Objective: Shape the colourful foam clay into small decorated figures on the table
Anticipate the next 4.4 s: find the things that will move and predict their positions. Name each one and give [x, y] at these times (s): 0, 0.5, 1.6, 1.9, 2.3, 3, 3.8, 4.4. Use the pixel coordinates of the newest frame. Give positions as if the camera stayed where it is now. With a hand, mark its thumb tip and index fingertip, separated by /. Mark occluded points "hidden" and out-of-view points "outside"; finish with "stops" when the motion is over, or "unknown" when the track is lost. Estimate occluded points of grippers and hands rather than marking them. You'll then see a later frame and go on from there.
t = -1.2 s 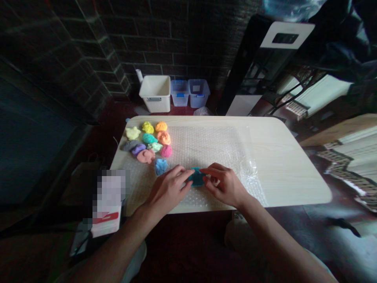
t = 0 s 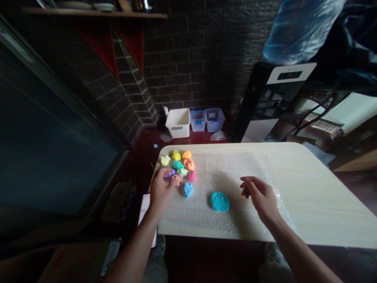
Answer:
small piece of salmon-pink clay: hidden hidden hidden hidden hidden [212, 197] [185, 180] [185, 185]
left hand: [173, 176]/[171, 171] [179, 180]/[180, 177] [175, 188]/[178, 188] [182, 201]/[181, 200] [183, 193]/[184, 190] [212, 196]/[212, 200] [186, 181]/[185, 176] [187, 185]/[183, 183]
right hand: [244, 178]/[240, 180] [242, 180]/[238, 182] [236, 182]/[234, 184] [237, 182]/[234, 185] [244, 188]/[240, 189] [239, 185]/[234, 187] stops

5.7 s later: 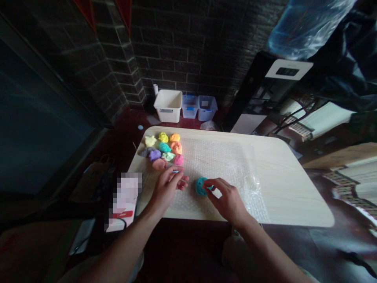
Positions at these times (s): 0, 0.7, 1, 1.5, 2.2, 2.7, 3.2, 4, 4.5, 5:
left hand: [186, 171]/[184, 170] [192, 181]/[192, 178] [200, 190]/[203, 186] [200, 190]/[204, 186] [207, 190]/[208, 188] [202, 191]/[205, 190] [207, 190]/[206, 190] [208, 188]/[205, 188] [208, 188]/[208, 188] [210, 190]/[212, 186]
right hand: [207, 188]/[203, 187] [205, 188]/[200, 188] [205, 188]/[204, 187] [209, 193]/[204, 189] [208, 190]/[206, 190] [207, 193]/[203, 192] [207, 191]/[205, 190] [209, 193]/[202, 193] [209, 194]/[203, 194] [211, 190]/[208, 193]

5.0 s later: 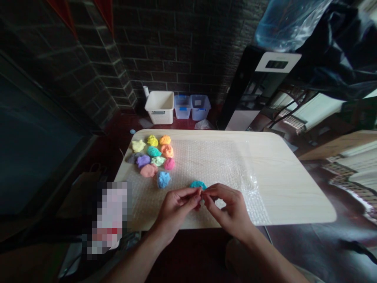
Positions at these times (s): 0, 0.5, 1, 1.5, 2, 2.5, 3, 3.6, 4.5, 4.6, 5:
small piece of salmon-pink clay: [201, 193] [199, 194] [201, 195] [199, 196] [197, 198] [198, 196] [199, 198] [203, 207] [201, 204] stops
left hand: [203, 196]/[205, 191] [200, 194]/[205, 194] [201, 195]/[204, 195] [198, 193]/[202, 199] [199, 194]/[202, 200] [199, 195]/[201, 195] [200, 197]/[203, 200] [201, 207]/[204, 208] [200, 205]/[201, 204] stops
right hand: [204, 197]/[201, 200] [201, 198]/[196, 196] [200, 199]/[197, 199] [200, 201]/[194, 196] [199, 204]/[194, 200] [198, 202]/[195, 197] [199, 202]/[195, 202] [202, 214]/[196, 208] [201, 210]/[198, 205] [202, 208]/[198, 205] [202, 210]/[198, 208]

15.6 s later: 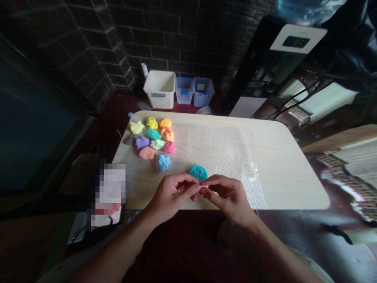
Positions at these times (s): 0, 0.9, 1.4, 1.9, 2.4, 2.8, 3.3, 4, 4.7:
small piece of salmon-pink clay: [201, 186] [200, 188] [201, 186] [201, 185] [202, 186] [201, 187] [198, 187] [201, 185] [198, 179]
left hand: [202, 187]/[202, 190] [201, 191]/[201, 190] [203, 190]/[202, 187] [202, 188]/[202, 186] [202, 187]/[202, 184] [200, 187]/[200, 187] [203, 192]/[202, 187] [199, 185]/[201, 186] [194, 177]/[195, 178]
right hand: [203, 192]/[201, 188] [201, 193]/[198, 194] [203, 192]/[201, 190] [204, 191]/[200, 190] [206, 189]/[203, 189] [206, 190]/[203, 187] [201, 193]/[199, 190] [206, 186]/[205, 186] [202, 178]/[202, 179]

